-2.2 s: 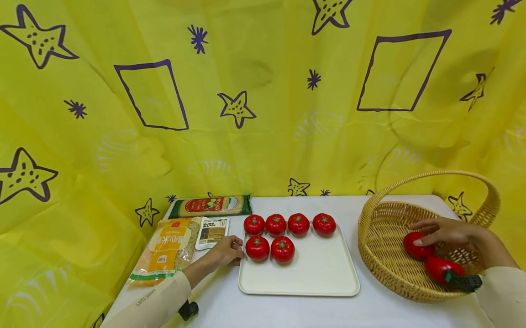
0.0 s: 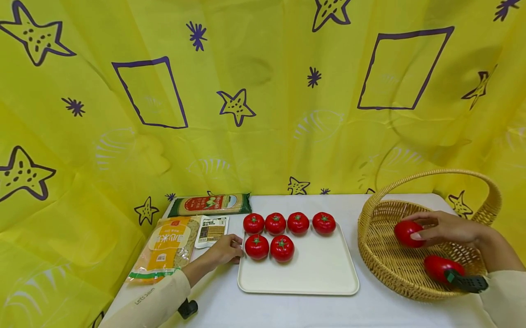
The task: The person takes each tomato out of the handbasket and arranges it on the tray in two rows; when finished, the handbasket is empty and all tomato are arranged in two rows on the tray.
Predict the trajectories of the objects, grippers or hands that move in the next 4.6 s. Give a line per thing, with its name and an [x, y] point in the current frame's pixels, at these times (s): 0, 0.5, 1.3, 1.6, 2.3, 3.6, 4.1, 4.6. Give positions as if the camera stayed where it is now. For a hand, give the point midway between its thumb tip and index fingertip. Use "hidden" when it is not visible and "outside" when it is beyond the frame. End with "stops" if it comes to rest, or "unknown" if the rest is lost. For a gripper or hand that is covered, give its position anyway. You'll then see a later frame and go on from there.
red tomato: [409, 233] [407, 232] [397, 238] [396, 246] [367, 260] [322, 253] [316, 252] [312, 254]
right hand: [415, 230] [412, 228] [401, 232] [398, 243] [372, 258] [323, 246] [316, 247] [314, 250]

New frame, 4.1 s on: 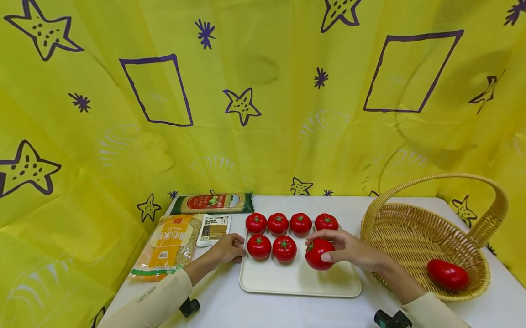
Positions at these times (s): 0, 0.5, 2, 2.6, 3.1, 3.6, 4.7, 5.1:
right hand: [319, 249] [317, 252] [313, 244] [313, 245] [312, 247] [312, 247] [319, 247] [329, 244]

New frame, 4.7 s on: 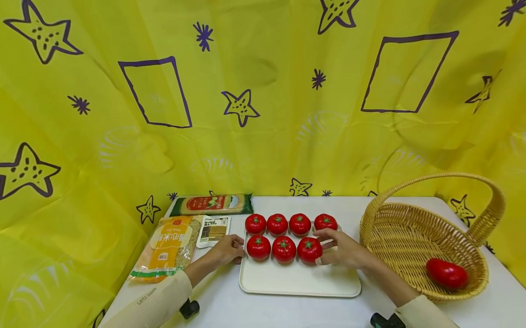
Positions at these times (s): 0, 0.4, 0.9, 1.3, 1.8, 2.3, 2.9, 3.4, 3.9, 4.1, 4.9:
red tomato: [446, 273] [446, 273] [446, 273] [446, 273] [446, 273] [447, 274] [430, 255] [431, 255] [429, 252] [426, 250] [421, 244]
right hand: [319, 247] [328, 244] [358, 250] [393, 248] [427, 241] [441, 253] [430, 247] [427, 241] [424, 245] [425, 245] [422, 240]

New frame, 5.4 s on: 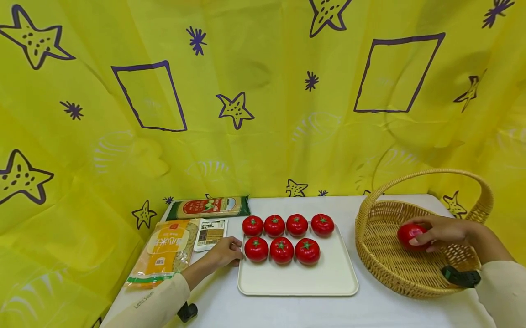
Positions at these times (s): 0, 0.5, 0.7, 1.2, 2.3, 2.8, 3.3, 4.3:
red tomato: [414, 237] [412, 231] [411, 232] [409, 234] [363, 259] [354, 262] [343, 260] [333, 253]
right hand: [416, 233] [415, 227] [414, 226] [409, 227] [364, 258] [353, 254] [341, 253] [330, 251]

